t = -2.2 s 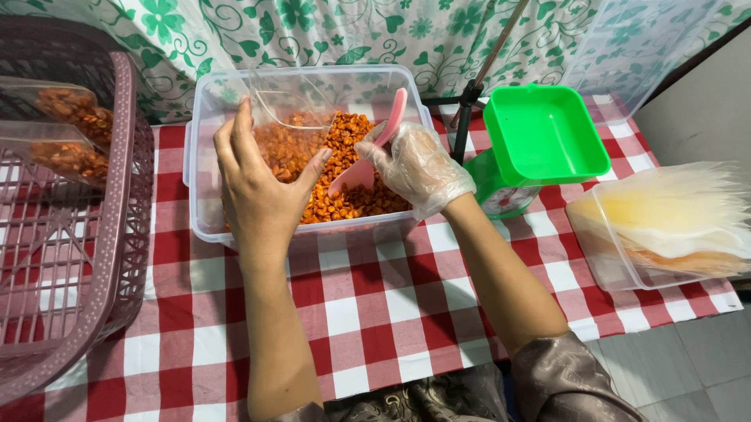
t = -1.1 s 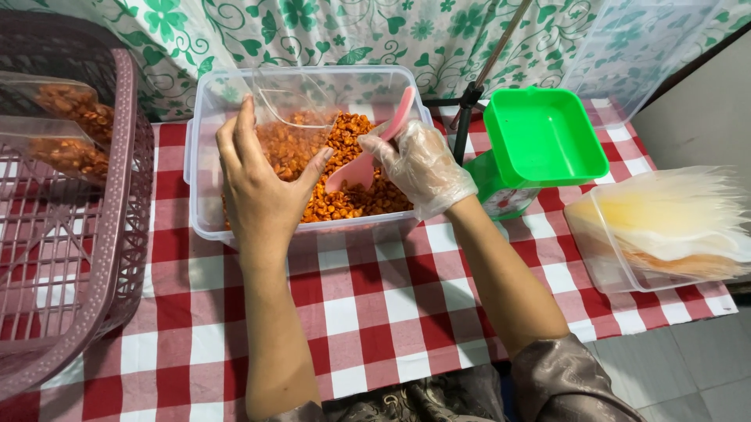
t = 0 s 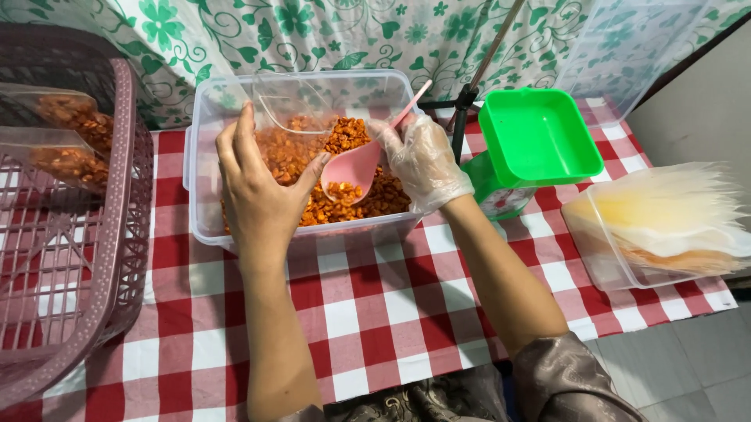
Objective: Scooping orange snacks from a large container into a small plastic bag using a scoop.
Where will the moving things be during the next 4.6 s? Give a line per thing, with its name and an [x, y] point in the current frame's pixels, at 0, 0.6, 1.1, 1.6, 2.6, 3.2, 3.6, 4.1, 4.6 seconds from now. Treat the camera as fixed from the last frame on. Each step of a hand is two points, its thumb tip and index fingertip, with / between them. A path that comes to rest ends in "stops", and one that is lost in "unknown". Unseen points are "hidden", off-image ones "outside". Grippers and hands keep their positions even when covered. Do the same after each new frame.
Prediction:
pink plastic scoop: [367, 155] [404, 92] [405, 65] [363, 79] [360, 138] [369, 146] [367, 149] stops
small clear plastic bag: [289, 131] [306, 138] [311, 141] [301, 140] [288, 133] stops
left hand: [324, 154]/[247, 106] [326, 168]/[270, 107] [335, 168]/[273, 107] [337, 163]/[262, 106] [323, 154]/[248, 107] stops
right hand: [372, 124]/[387, 144] [431, 57]/[416, 103] [436, 29]/[411, 80] [374, 55]/[373, 57] [371, 107]/[360, 156] [355, 133]/[369, 146] [355, 137]/[357, 152] [363, 133]/[377, 159] [354, 136]/[363, 159]

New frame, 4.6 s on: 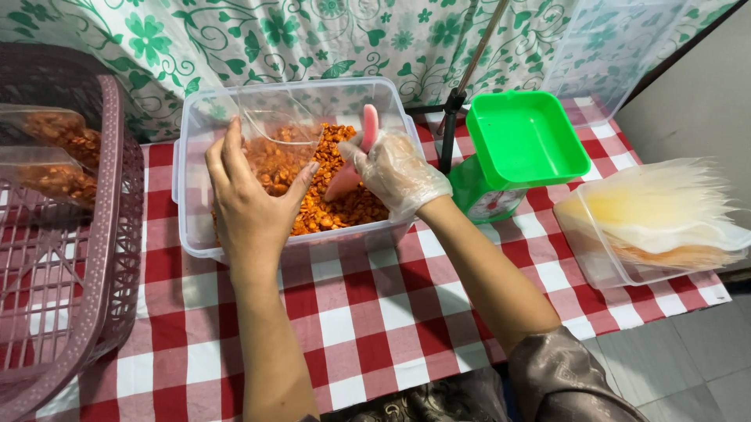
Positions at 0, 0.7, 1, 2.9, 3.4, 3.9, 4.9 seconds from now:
right hand: [342, 144]/[352, 167] [351, 141]/[370, 165] [350, 144]/[369, 162] [346, 143]/[359, 170] [369, 156]/[363, 153] [376, 151]/[364, 140] [358, 155]/[352, 129]

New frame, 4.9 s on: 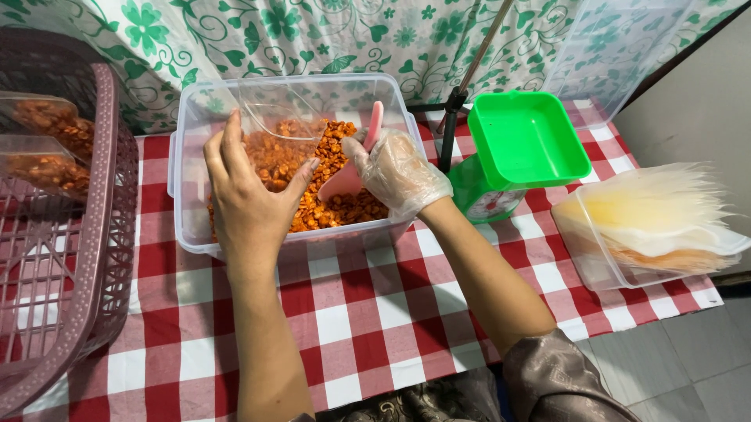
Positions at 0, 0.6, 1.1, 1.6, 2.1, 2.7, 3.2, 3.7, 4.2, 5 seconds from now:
right hand: [359, 152]/[354, 125] [343, 149]/[356, 161] [343, 150]/[354, 160] [344, 150]/[355, 160] [341, 147]/[351, 160] [340, 153]/[351, 160] [353, 155]/[347, 153] [350, 147]/[355, 146] [347, 145]/[355, 141] [347, 145]/[351, 151]

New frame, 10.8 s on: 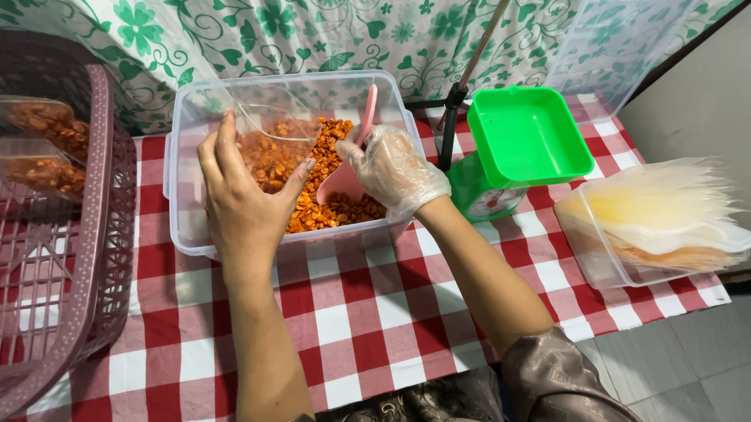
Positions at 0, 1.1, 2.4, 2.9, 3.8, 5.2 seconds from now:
pink plastic scoop: [350, 161] [351, 163] [351, 163] [355, 159] [354, 150] [368, 67]
small clear plastic bag: [273, 137] [274, 138] [274, 137] [274, 136] [273, 139] [283, 149]
right hand: [341, 143]/[350, 153] [341, 145]/[351, 156] [341, 147]/[350, 157] [351, 143]/[358, 155] [355, 114]/[364, 135] [386, 30]/[380, 91]

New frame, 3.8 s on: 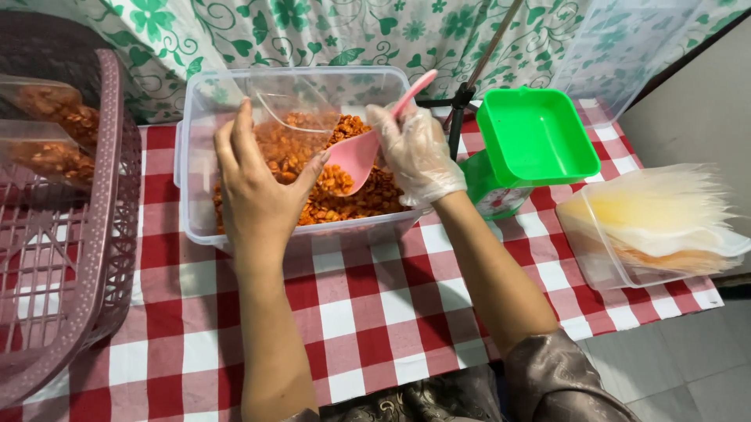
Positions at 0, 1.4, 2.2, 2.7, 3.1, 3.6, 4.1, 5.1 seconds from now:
pink plastic scoop: [368, 143] [395, 58] [349, 117] [367, 140] [367, 150] [371, 144] [369, 146] [365, 149]
small clear plastic bag: [291, 129] [300, 139] [299, 134] [304, 137] stops
left hand: [324, 154]/[247, 102] [325, 161]/[255, 103] [330, 161]/[260, 101] [335, 162]/[268, 102] stops
right hand: [371, 107]/[378, 129] [418, 20]/[404, 82] [339, 111]/[339, 112] [359, 124]/[380, 147] [356, 137]/[374, 147] [360, 125]/[380, 133] [358, 135]/[375, 148] [353, 140]/[367, 148]

